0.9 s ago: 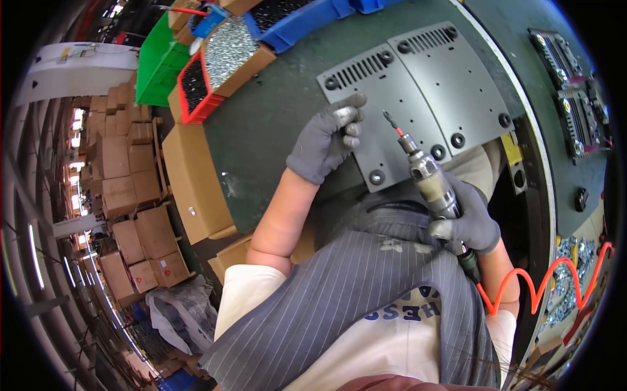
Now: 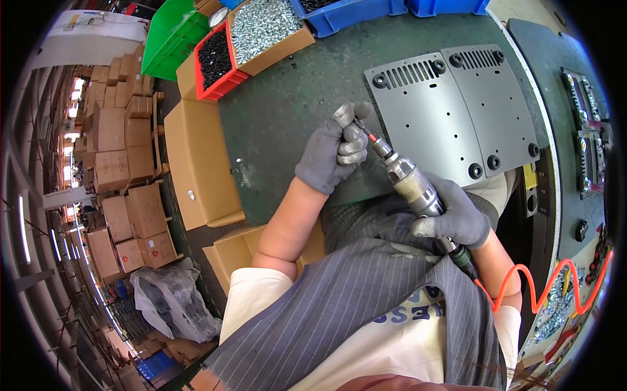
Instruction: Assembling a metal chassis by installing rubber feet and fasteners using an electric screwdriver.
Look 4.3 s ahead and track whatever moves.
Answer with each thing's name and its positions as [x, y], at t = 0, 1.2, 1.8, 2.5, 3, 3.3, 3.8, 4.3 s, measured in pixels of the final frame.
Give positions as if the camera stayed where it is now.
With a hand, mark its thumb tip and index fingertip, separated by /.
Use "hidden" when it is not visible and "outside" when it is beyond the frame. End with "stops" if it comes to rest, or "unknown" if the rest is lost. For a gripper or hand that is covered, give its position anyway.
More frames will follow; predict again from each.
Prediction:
pneumatic screwdriver with orange coiled hose: [416, 191] [505, 220] [520, 229] [519, 214] [521, 206] [512, 239] [537, 251] [545, 241]
grey L-shaped metal chassis: [426, 122] [400, 121] [402, 107] [403, 105] [401, 97] [414, 112] [414, 112] [370, 112]
left hand: [346, 106]/[368, 111] [410, 206]/[397, 196] [433, 136]/[414, 108] [436, 133]/[418, 109] [434, 125]/[416, 100] [260, 44]/[270, 29] [223, 36]/[217, 31] [321, 123]/[326, 108]
right hand: [415, 233]/[407, 178] [479, 253]/[463, 188] [504, 277]/[489, 214] [496, 261]/[485, 199] [491, 255]/[489, 190] [504, 280]/[499, 223] [529, 274]/[531, 252] [540, 222]/[533, 227]

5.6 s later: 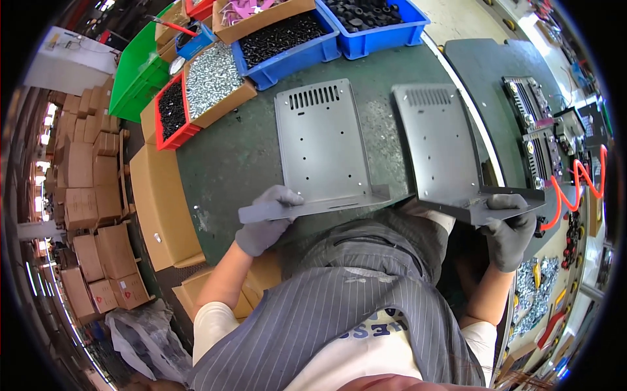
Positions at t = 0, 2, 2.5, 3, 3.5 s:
grey L-shaped metal chassis: [320, 158] [429, 191] stops
grey L-shaped metal chassis: [444, 158] [451, 128] [456, 148] [460, 147] [491, 151]
red and black rocker switch: hidden [449, 207] [483, 134] [482, 121] [517, 151]
small black plastic switch: hidden [431, 220] [448, 196] [469, 163] [493, 116]
left hand: [301, 215]/[299, 198] [453, 183]/[455, 187] [487, 146]/[479, 119] [483, 132]/[469, 113] [544, 70]/[507, 72]
right hand: [483, 217]/[493, 197] [447, 210]/[455, 187] [492, 142]/[488, 131] [485, 133]/[495, 98] [494, 159]/[537, 132]

